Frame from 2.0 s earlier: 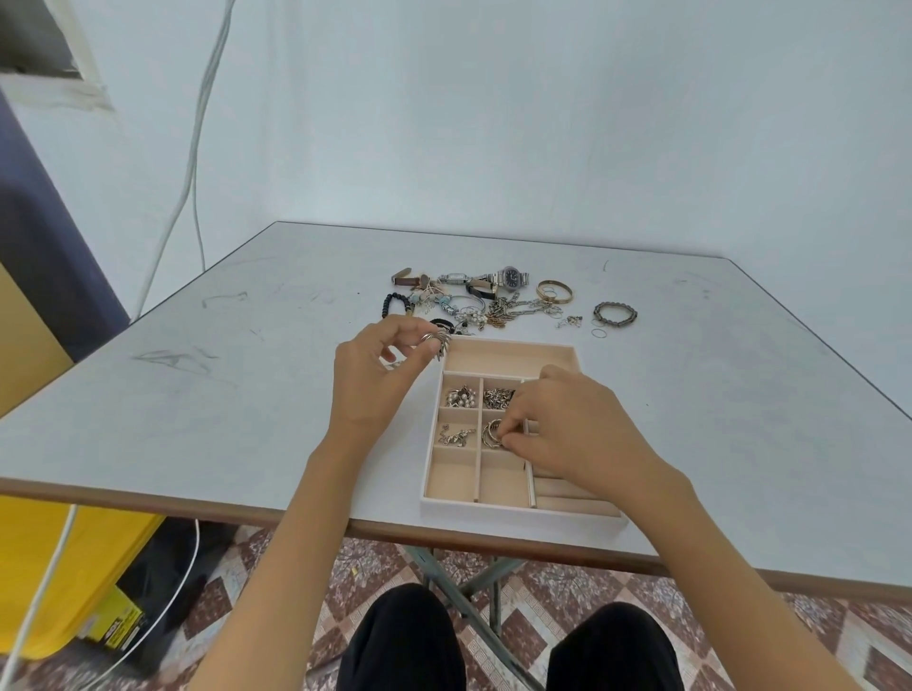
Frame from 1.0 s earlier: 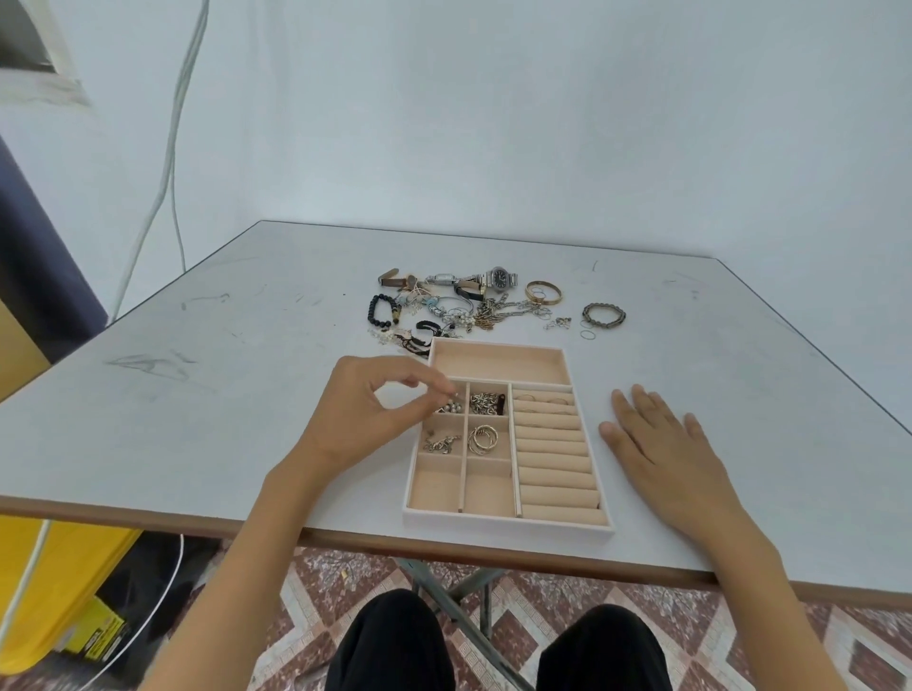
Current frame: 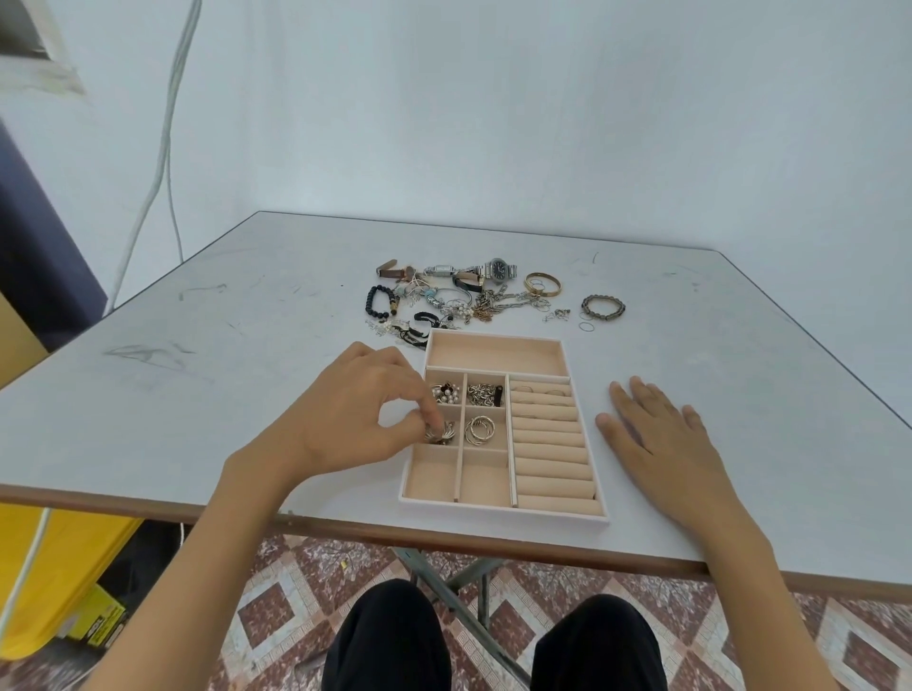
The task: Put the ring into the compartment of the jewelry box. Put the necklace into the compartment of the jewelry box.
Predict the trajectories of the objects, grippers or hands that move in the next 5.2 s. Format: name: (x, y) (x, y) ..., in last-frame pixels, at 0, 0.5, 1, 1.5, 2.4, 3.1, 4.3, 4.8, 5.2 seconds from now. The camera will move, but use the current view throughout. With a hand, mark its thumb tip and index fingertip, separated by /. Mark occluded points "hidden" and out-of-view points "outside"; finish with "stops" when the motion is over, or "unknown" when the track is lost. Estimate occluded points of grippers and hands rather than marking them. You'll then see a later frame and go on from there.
pearl necklace with black charm: hidden hidden hidden (453, 313) (464, 310) (444, 278) (394, 260) (398, 264) (424, 288)
thin hoop ring with pearls: hidden hidden hidden hidden hidden hidden (461, 324) (474, 297) (472, 290)
left hand: (430, 413)/(444, 429) (434, 419)/(453, 434) (432, 408)/(445, 426) (436, 299)/(445, 299) (461, 303)/(467, 299) (440, 247)/(452, 251) (389, 226)/(400, 230) (397, 234)/(406, 235) (432, 271)/(443, 283)
right hand: (605, 415)/(613, 377) (605, 415)/(613, 377) (605, 415)/(613, 377) (604, 413)/(613, 374) (604, 410)/(612, 370) (605, 411)/(611, 371) (473, 316)/(467, 315) (477, 282)/(481, 284) (475, 280)/(475, 285)

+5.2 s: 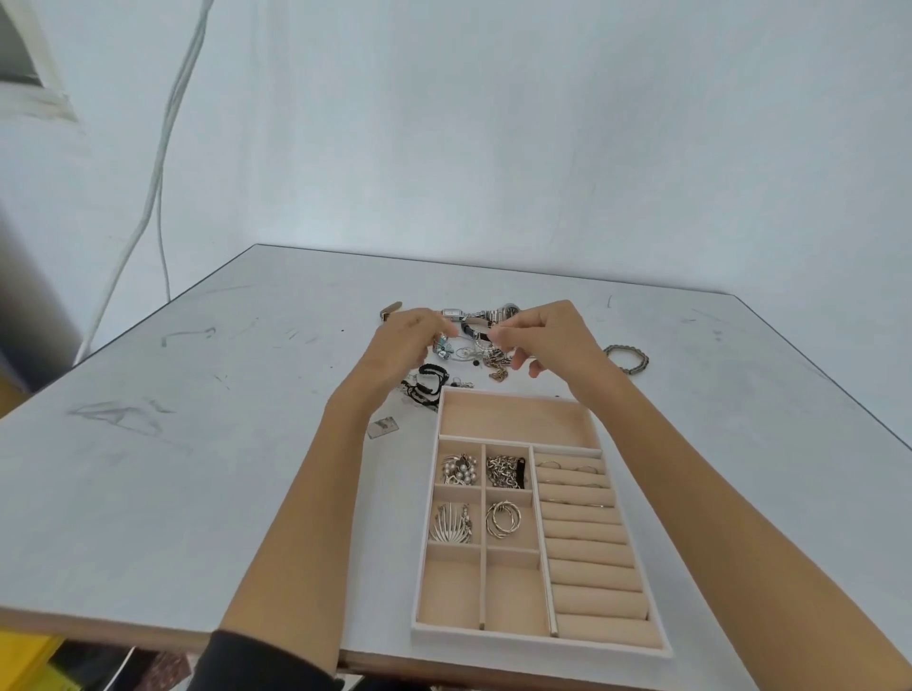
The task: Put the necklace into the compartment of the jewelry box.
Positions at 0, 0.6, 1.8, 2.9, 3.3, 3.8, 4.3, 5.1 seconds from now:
pearl necklace with black charm: (436, 342) (428, 331) (439, 333) (395, 425) (397, 437) (392, 434) (473, 446) (507, 540)
thin hoop ring with pearls: (489, 345) (487, 356) (507, 352) (514, 595) stops
left hand: (444, 323)/(457, 336) (460, 335)/(458, 334) (434, 314)/(458, 315) (417, 364)/(427, 356) (421, 434)/(426, 426) (417, 460)/(427, 445) (506, 490)/(505, 458) (562, 566)/(558, 531)
right hand: (492, 334)/(492, 339) (496, 349)/(496, 355) (519, 344)/(515, 343) (507, 564)/(483, 567) (569, 499)/(559, 497) (646, 497)/(633, 456) (637, 501)/(634, 454) (635, 503)/(634, 456)

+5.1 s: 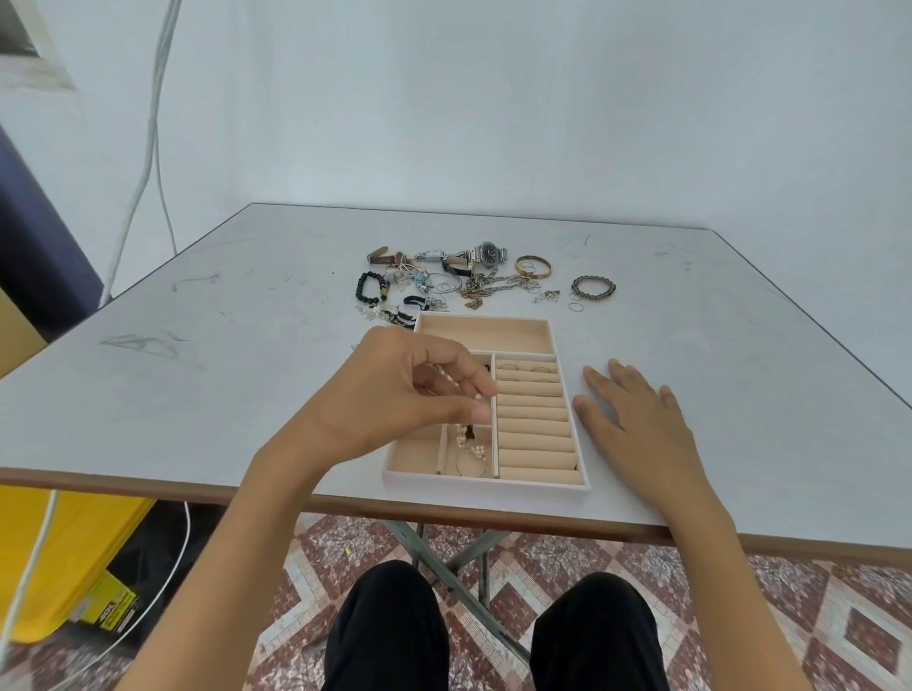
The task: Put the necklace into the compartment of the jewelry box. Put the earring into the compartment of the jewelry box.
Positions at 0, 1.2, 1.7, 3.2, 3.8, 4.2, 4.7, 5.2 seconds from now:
pearl necklace with black charm: (465, 419) (469, 436) (475, 445) (477, 461) stops
silver earring with black bead: hidden hidden hidden hidden hidden (438, 305) (430, 288) (419, 276)
left hand: (492, 415)/(491, 392) (500, 373)/(500, 351) (489, 406)/(496, 389) (482, 449)/(490, 451) (405, 305)/(414, 297) (440, 297)/(433, 293) (430, 277)/(426, 278) (417, 257)/(418, 253)
right hand: (581, 394)/(586, 360) (581, 394)/(586, 360) (581, 395)/(587, 360) (580, 396)/(586, 362) (581, 395)/(584, 360) (581, 395)/(585, 356) (520, 292)/(515, 288) (449, 306)/(435, 302)

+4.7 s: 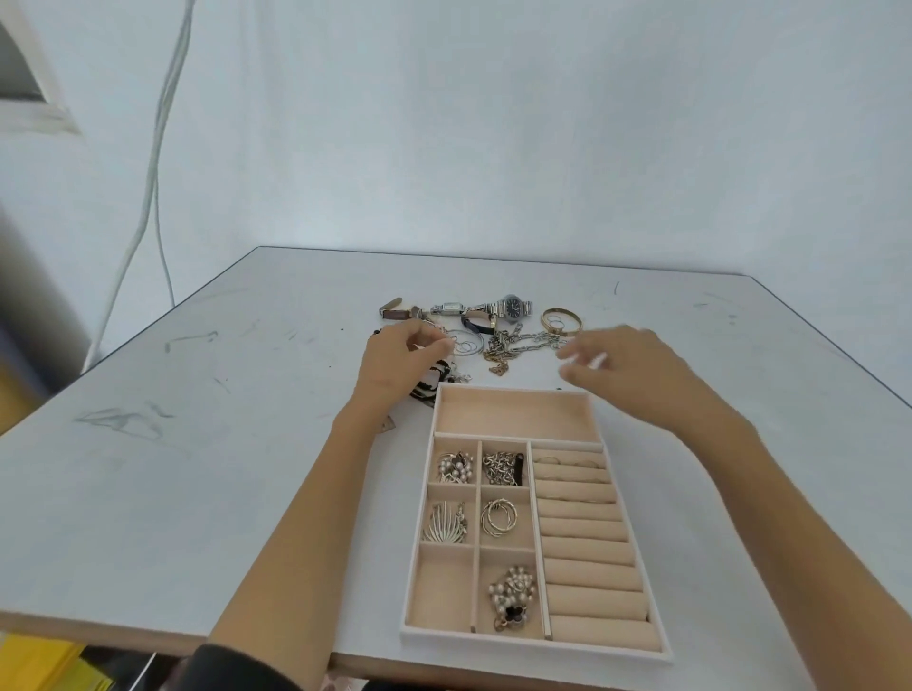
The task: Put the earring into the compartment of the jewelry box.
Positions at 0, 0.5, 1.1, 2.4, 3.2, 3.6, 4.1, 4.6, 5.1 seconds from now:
silver earring with black bead: (450, 353) (440, 342) (440, 338) (457, 382) (450, 509) (448, 516) (432, 518) stops
heart earring with black bead: (459, 378) (461, 376) (483, 358) (517, 375) (535, 387) (535, 389) (515, 397) (454, 526) (454, 567)
left hand: (451, 341)/(446, 341) (437, 321)/(438, 315) (438, 312)/(442, 319) (449, 361)/(457, 364) (459, 494)/(459, 496) (457, 491)/(464, 485) (393, 445)/(386, 406) stops
right hand: (559, 368)/(551, 359) (471, 372)/(456, 366) (475, 347)/(478, 346) (519, 352)/(519, 352) (540, 362)/(540, 362) (538, 365)/(538, 367) (515, 376)/(514, 373) (444, 515)/(445, 505) (440, 560)/(446, 554)

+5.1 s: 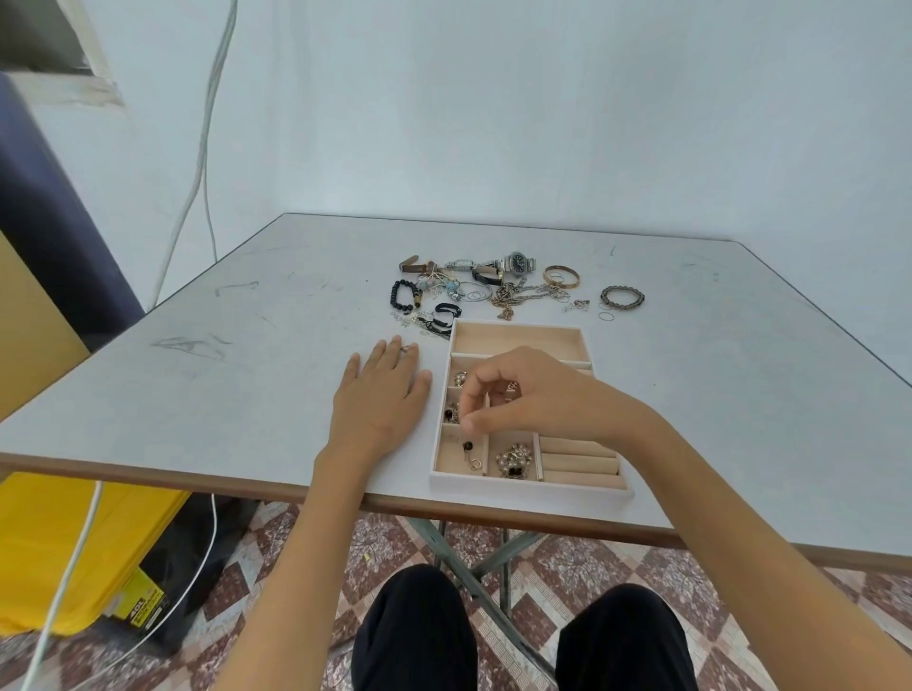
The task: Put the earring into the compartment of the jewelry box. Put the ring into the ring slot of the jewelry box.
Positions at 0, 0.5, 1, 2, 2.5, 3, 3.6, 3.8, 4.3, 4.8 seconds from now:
left hand: (420, 367)/(411, 336) (421, 368)/(411, 335) (421, 368)/(412, 335) (463, 277)/(468, 277) (467, 283)/(472, 282) (467, 284)/(475, 283) (469, 291)/(473, 286) (464, 290)/(466, 285) (472, 292)/(477, 283) (468, 288)/(464, 280)
right hand: (460, 427)/(464, 425) (455, 448)/(458, 452) (449, 442)/(449, 444) (480, 289)/(476, 281) (482, 293)/(477, 285) (489, 291)/(482, 289) (485, 293)/(484, 283) (483, 294)/(483, 286) (489, 295)/(486, 291) (476, 300)/(483, 289)

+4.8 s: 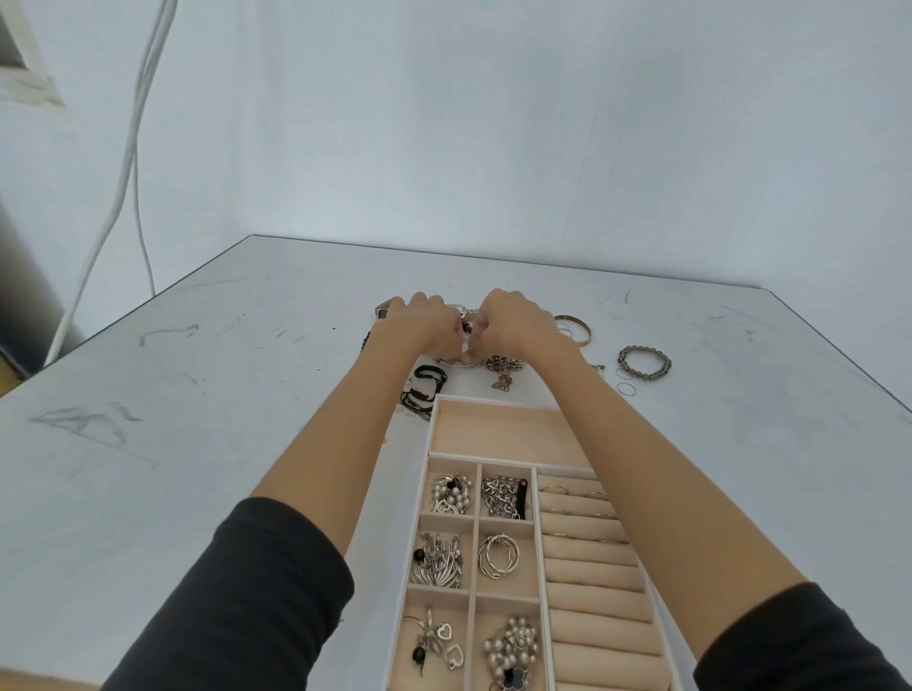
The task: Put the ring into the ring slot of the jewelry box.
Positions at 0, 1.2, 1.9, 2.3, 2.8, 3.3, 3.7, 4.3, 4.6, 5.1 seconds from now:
thin small ring: (472, 352) (593, 485) (622, 555) (608, 557) stops
thin silver ring: (462, 352) (501, 438) (502, 462) (499, 462) (499, 463) (501, 465) (504, 467) (556, 507) (584, 557) (575, 556)
left hand: (457, 343)/(453, 330) (505, 432)/(491, 426) (502, 448)/(489, 443) (502, 451)/(488, 446) (503, 452)/(492, 446) (508, 457)/(494, 452) (510, 457)/(502, 447) (562, 502)/(556, 491) (602, 553)/(595, 538) (593, 535)/(590, 519)
right hand: (466, 361)/(475, 345) (591, 470)/(602, 462) (616, 552)/(631, 555) (608, 552)/(614, 553) (631, 522)/(635, 488) (618, 532)/(627, 497) (635, 520)/(632, 489) (668, 549)/(673, 479) stops

